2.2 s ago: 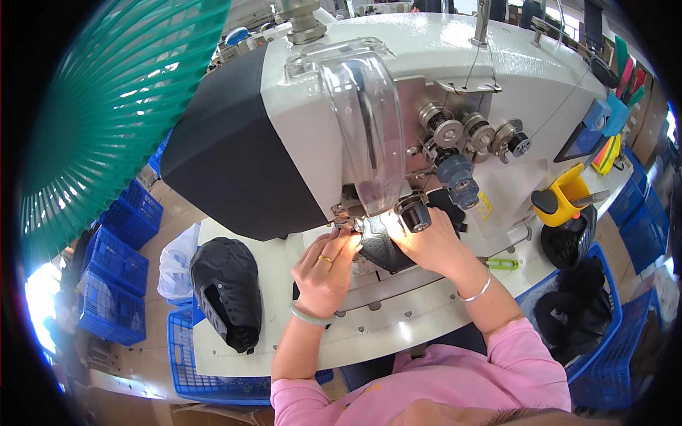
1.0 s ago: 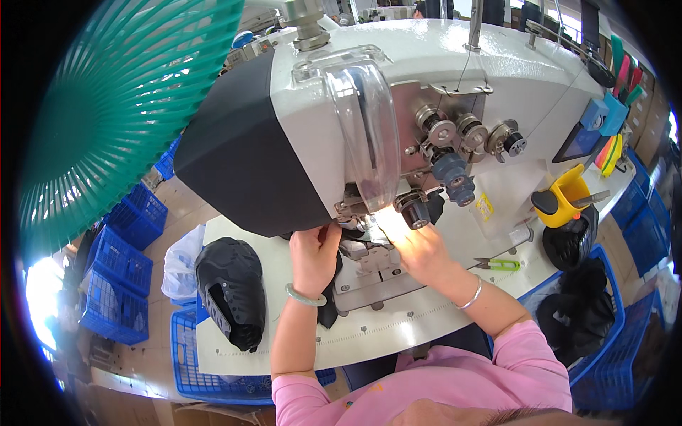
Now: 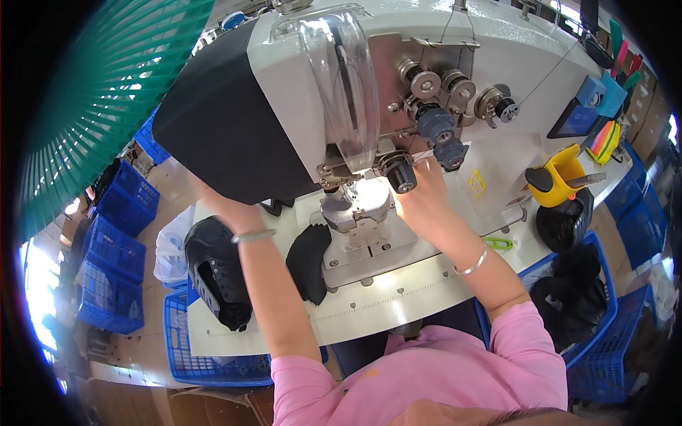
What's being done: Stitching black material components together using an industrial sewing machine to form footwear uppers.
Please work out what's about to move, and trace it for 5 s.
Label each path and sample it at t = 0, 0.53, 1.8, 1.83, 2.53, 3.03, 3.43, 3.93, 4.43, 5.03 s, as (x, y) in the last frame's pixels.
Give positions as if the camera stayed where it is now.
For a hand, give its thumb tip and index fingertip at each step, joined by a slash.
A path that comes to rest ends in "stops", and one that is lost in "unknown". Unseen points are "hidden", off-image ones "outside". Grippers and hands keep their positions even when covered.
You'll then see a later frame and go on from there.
black shoe upper: (360, 253) (361, 288) (377, 305) (377, 305) (374, 303) (373, 302) (246, 299) (219, 270) stops
black shoe upper: (564, 222) (564, 222) (564, 222) (564, 222) (564, 222) (564, 222) (564, 222) (560, 221) (562, 234) (432, 300)
curved black material strip: (307, 261) (307, 261) (307, 261) (307, 261) (307, 261) (307, 261) (307, 261) (307, 261) (307, 261) (321, 255)
left hand: (229, 166)/(217, 153) (336, 260)/(333, 269) (354, 265)/(365, 265) (356, 265)/(366, 265) (340, 281)/(360, 263) (336, 289)/(354, 263) (214, 269)/(200, 268) (184, 248)/(178, 241) (324, 250)/(317, 225) (325, 245)/(317, 218)
right hand: (397, 191)/(393, 186) (360, 261)/(349, 259) (374, 241)/(370, 265) (374, 241)/(370, 265) (373, 243)/(373, 266) (369, 247)/(371, 268) (388, 279)/(373, 273) (560, 221)/(566, 213) (587, 234)/(591, 219) (423, 282)/(401, 277)

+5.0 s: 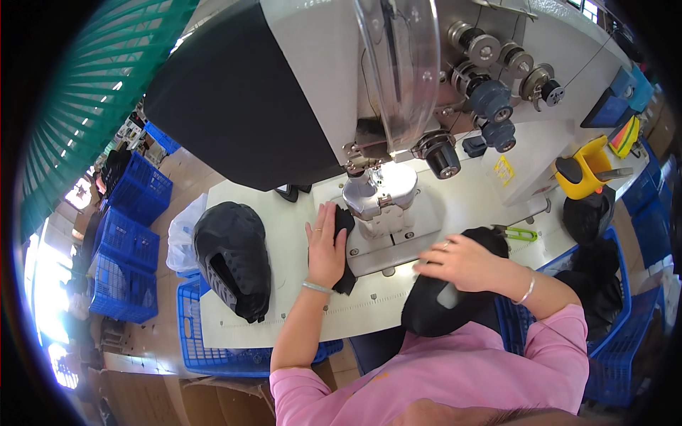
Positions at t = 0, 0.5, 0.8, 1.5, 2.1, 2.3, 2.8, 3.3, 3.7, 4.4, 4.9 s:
black shoe upper: (453, 292) (409, 203) (413, 207) (415, 192) (409, 196) (406, 197) (415, 190) (421, 189) (429, 189) (424, 192) (422, 200)
curved black material strip: (341, 245) (366, 221) (371, 207) (376, 161) (358, 162) (355, 149) (381, 180) (366, 193) (375, 203) (387, 214) (384, 230)
left hand: (342, 233)/(333, 205) (357, 243)/(357, 209) (369, 239)/(371, 215) (369, 226)/(375, 206) (369, 217)/(373, 201) (366, 213)/(367, 199) (371, 218)/(375, 202) (361, 207)/(363, 195) (368, 219)/(370, 204) (369, 223)/(371, 200) (343, 236)/(370, 208)
right hand: (443, 272)/(420, 266) (421, 221)/(407, 204) (423, 226)/(405, 207) (427, 217)/(414, 202) (437, 217)/(403, 202) (433, 217)/(403, 202) (429, 206)/(404, 196) (395, 234)/(394, 196) (396, 237)/(391, 197) (402, 224)/(398, 196) (405, 216)/(410, 193)

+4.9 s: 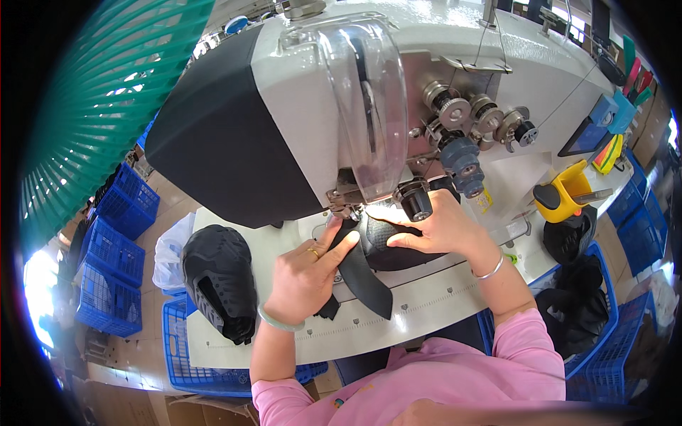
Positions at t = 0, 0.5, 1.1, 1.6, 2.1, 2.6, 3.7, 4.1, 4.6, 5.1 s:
black shoe upper: (400, 240) (396, 230) (394, 246) (389, 232) (391, 228) (398, 232) (399, 232) (397, 235) (439, 211) (436, 216)
curved black material strip: (361, 277) (377, 266) (368, 232) (385, 262) (386, 252) (379, 243) (378, 247) (378, 250) (369, 246) (379, 250)
left hand: (328, 263)/(354, 237) (338, 264)/(360, 234) (342, 248)/(348, 228) (345, 258)/(359, 239) (345, 248)/(359, 228) (351, 247)/(354, 229) (350, 248)/(355, 233) (347, 255)/(357, 234) (344, 248)/(349, 230) (350, 253)/(357, 238)
right hand: (388, 245)/(393, 222) (393, 249)/(389, 216) (408, 249)/(379, 237) (393, 257)/(383, 246) (387, 248)/(382, 236) (395, 245)/(375, 239) (394, 257)/(378, 243) (390, 258)/(377, 240) (384, 259)/(372, 240) (382, 267)/(371, 241)

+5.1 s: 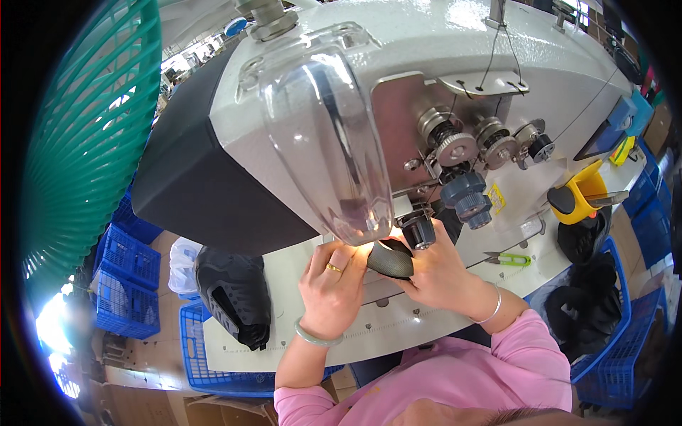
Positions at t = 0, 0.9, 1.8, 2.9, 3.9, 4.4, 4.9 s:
curved black material strip: (387, 259) (373, 259) (385, 261) (384, 264) (380, 255) stops
left hand: (358, 263)/(364, 248) (350, 248)/(345, 243) (351, 265)/(362, 252) (357, 255)/(365, 239) (348, 259)/(364, 241) (352, 262)/(362, 240) (354, 266)/(365, 244)

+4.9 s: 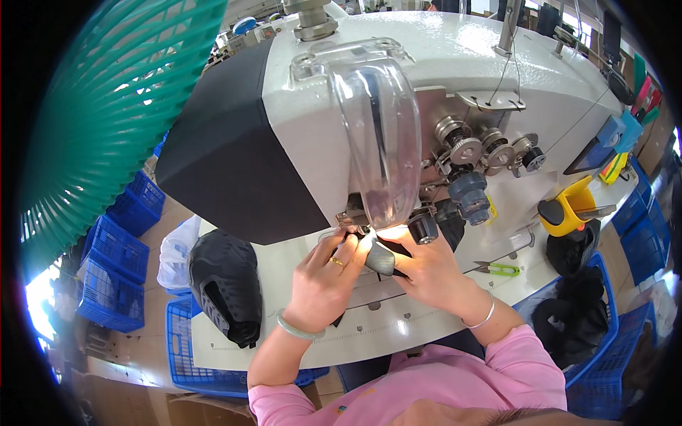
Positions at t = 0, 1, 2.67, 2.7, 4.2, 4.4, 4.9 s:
black shoe upper: (449, 229) (440, 232) (440, 228) (440, 228) (424, 241) stops
curved black material strip: (378, 257) (370, 260) (367, 248) (368, 248) (361, 240) stops
right hand: (392, 274)/(383, 255) (384, 278)/(383, 267) (395, 270)/(381, 252) (394, 270)/(381, 252) (384, 264)/(381, 232) (394, 259)/(385, 229) (391, 256)/(382, 227)

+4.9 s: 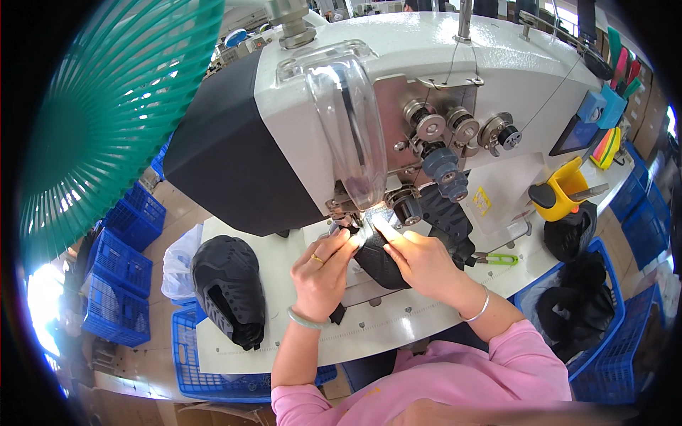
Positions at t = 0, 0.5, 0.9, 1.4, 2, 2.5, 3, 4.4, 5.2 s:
black shoe upper: (416, 234) (407, 237) (397, 237) (395, 231) (368, 225) (352, 224) hidden (385, 321) (387, 324)
curved black material strip: (357, 232) (354, 230) (353, 233) (352, 229) (347, 227) (346, 226) hidden (366, 278) (368, 284)
left hand: (349, 252)/(355, 241) (347, 240)/(351, 229) (348, 243)/(352, 233) (336, 232)/(333, 221) (333, 222)/(329, 227) (326, 210)/(324, 211) (239, 193)/(230, 179) (349, 284)/(367, 280) (353, 297)/(374, 286)
right hand: (388, 250)/(378, 222) (385, 239)/(379, 215) (379, 224)/(389, 215) (377, 220)/(365, 197) (390, 241)/(379, 226) (391, 226)/(382, 217) (390, 209)/(386, 197) (377, 263)/(376, 285) (381, 268)/(373, 288)

